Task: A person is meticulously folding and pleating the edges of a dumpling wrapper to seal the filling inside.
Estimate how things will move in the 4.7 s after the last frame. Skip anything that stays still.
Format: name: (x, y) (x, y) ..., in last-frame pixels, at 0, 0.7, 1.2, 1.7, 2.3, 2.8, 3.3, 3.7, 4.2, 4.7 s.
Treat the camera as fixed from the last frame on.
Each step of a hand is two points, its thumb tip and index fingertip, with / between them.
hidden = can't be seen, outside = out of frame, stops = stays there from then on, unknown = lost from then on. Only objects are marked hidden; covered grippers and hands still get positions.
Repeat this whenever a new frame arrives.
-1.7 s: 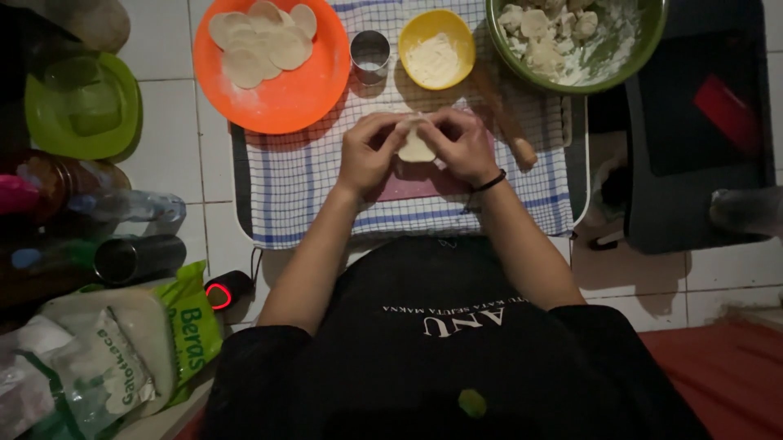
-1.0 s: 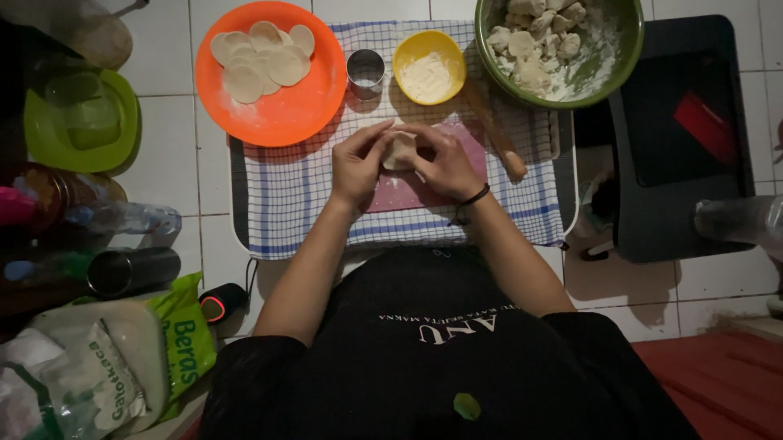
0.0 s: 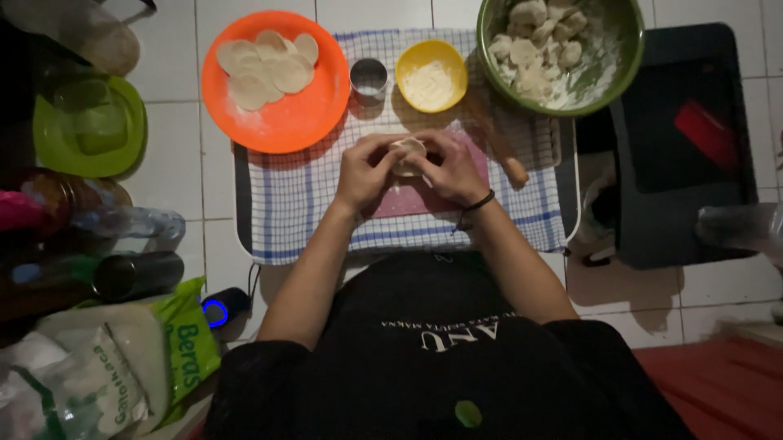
left hand: (410, 154)/(405, 140) (403, 148)/(402, 149) (404, 147)/(405, 136) (401, 148)/(397, 147) (405, 149)/(400, 151) (397, 144)/(397, 141) (409, 149)/(406, 147) (400, 144)/(401, 148) (407, 147)/(408, 147) (410, 157)/(406, 153)
right hand: (406, 161)/(410, 139) (398, 166)/(396, 133) (398, 170)/(398, 129) (395, 173)/(393, 132) (402, 172)/(396, 133) (409, 148)/(419, 112) (414, 149)/(418, 151) (419, 143)/(418, 143) (414, 146)/(414, 146) (411, 157)/(414, 155)

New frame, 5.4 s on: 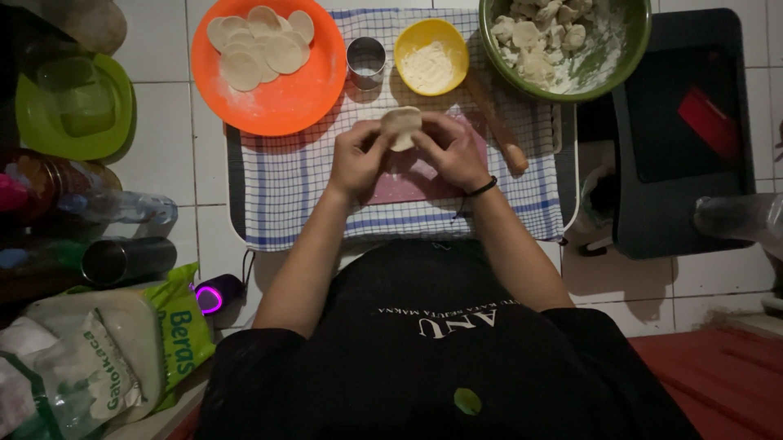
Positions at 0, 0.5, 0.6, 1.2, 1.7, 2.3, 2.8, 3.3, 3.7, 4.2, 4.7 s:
left hand: (391, 129)/(393, 131) (390, 131)/(396, 123) (394, 129)/(400, 121) (412, 141)/(406, 125) (409, 141)/(405, 127) (407, 137)/(407, 132) (401, 132)/(403, 129) (409, 143)/(406, 136) (403, 138)/(401, 134) (412, 149)/(409, 134) (411, 142)/(407, 131)
right hand: (407, 135)/(404, 122) (408, 149)/(411, 114) (406, 152)/(411, 115) (408, 138)/(414, 126) (411, 135)/(416, 130) (416, 135)/(414, 131) (411, 136)/(412, 128) (414, 141)/(414, 140) (408, 139)/(407, 132) (408, 141)/(409, 132) (416, 135)/(417, 128)

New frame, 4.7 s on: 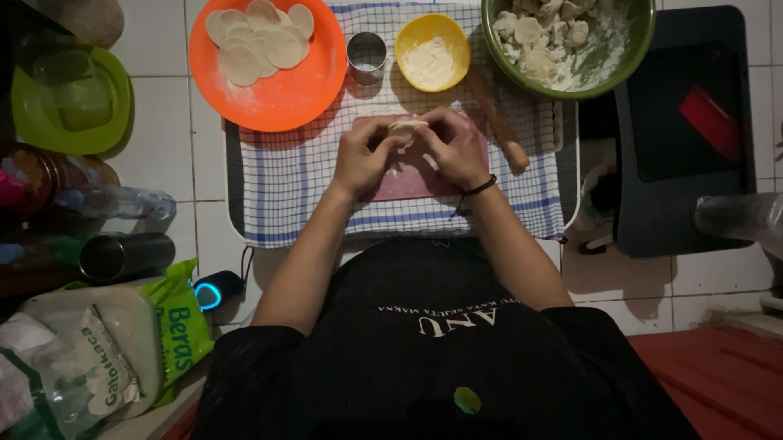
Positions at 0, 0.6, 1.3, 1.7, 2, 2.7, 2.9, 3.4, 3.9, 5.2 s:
left hand: (411, 137)/(407, 126) (398, 129)/(394, 131) (404, 139)/(399, 131) (404, 143)/(397, 132) (405, 144)/(398, 135) (397, 129)/(392, 119) (395, 128)/(392, 117) (392, 121)/(390, 116) (398, 127)/(396, 123) (400, 132)/(398, 123)
right hand: (415, 130)/(416, 123) (408, 138)/(407, 129) (406, 139)/(411, 134) (400, 145)/(405, 145) (403, 150)/(406, 151) (403, 133)/(417, 150) (399, 136)/(418, 153) (398, 140)/(407, 154) (398, 140)/(400, 147) (401, 139)/(397, 141)

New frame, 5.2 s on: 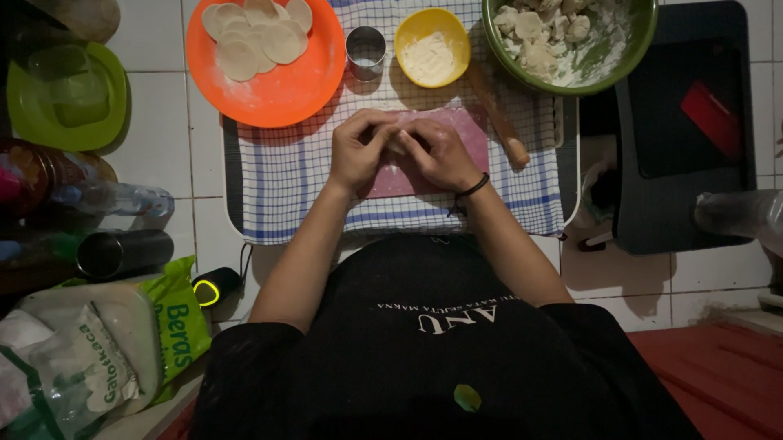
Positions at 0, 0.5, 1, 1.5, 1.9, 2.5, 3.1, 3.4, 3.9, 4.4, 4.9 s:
left hand: (400, 129)/(398, 120) (368, 104)/(384, 110) (414, 136)/(404, 126) (410, 137)/(403, 123) (400, 126)/(396, 129) (402, 132)/(397, 135) (406, 134)/(400, 134) (397, 120)/(395, 119) (400, 123)/(401, 124) (399, 125)/(397, 127) (398, 129)/(395, 131)
right hand: (401, 136)/(397, 138) (402, 131)/(401, 124) (417, 116)/(412, 114) (415, 123)/(410, 121) (401, 137)/(402, 119) (393, 143)/(396, 122) (402, 145)/(404, 139) (396, 146)/(400, 144) stops

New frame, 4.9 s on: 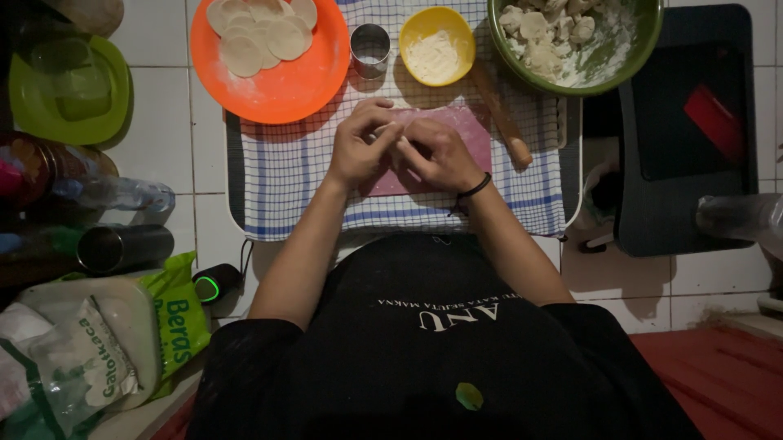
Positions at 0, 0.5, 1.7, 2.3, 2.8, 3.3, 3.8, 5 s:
round dumpling wrapper: (396, 133) (396, 135) (396, 131) (393, 132) (382, 120) (383, 119) (385, 120) (405, 135)
left hand: (401, 128)/(399, 131) (409, 135)/(405, 131) (397, 121)/(395, 120) (398, 118)/(397, 132) (380, 104)/(380, 109) (382, 105)/(381, 111) (380, 106)/(379, 112) (407, 121)/(418, 112)
right hand: (398, 144)/(402, 148) (406, 142)/(405, 149) (396, 153)/(405, 153) (401, 143)/(404, 139) (410, 126)/(407, 124) (454, 98)/(447, 107) (454, 134)/(437, 126) (410, 129)/(410, 126)

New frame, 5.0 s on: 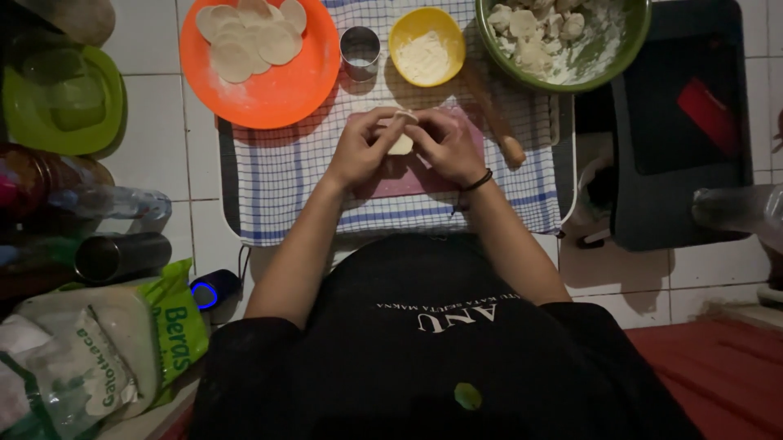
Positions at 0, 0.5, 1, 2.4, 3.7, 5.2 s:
left hand: (402, 121)/(412, 112) (404, 123)/(421, 113) (399, 117)/(421, 105) (404, 125)/(408, 122) (404, 127)/(410, 126) (405, 136)/(399, 134)
right hand: (405, 129)/(404, 126) (408, 128)/(408, 124) (402, 144)/(405, 115) (409, 127)/(403, 133) (410, 127)/(420, 151) (390, 151)/(408, 152)

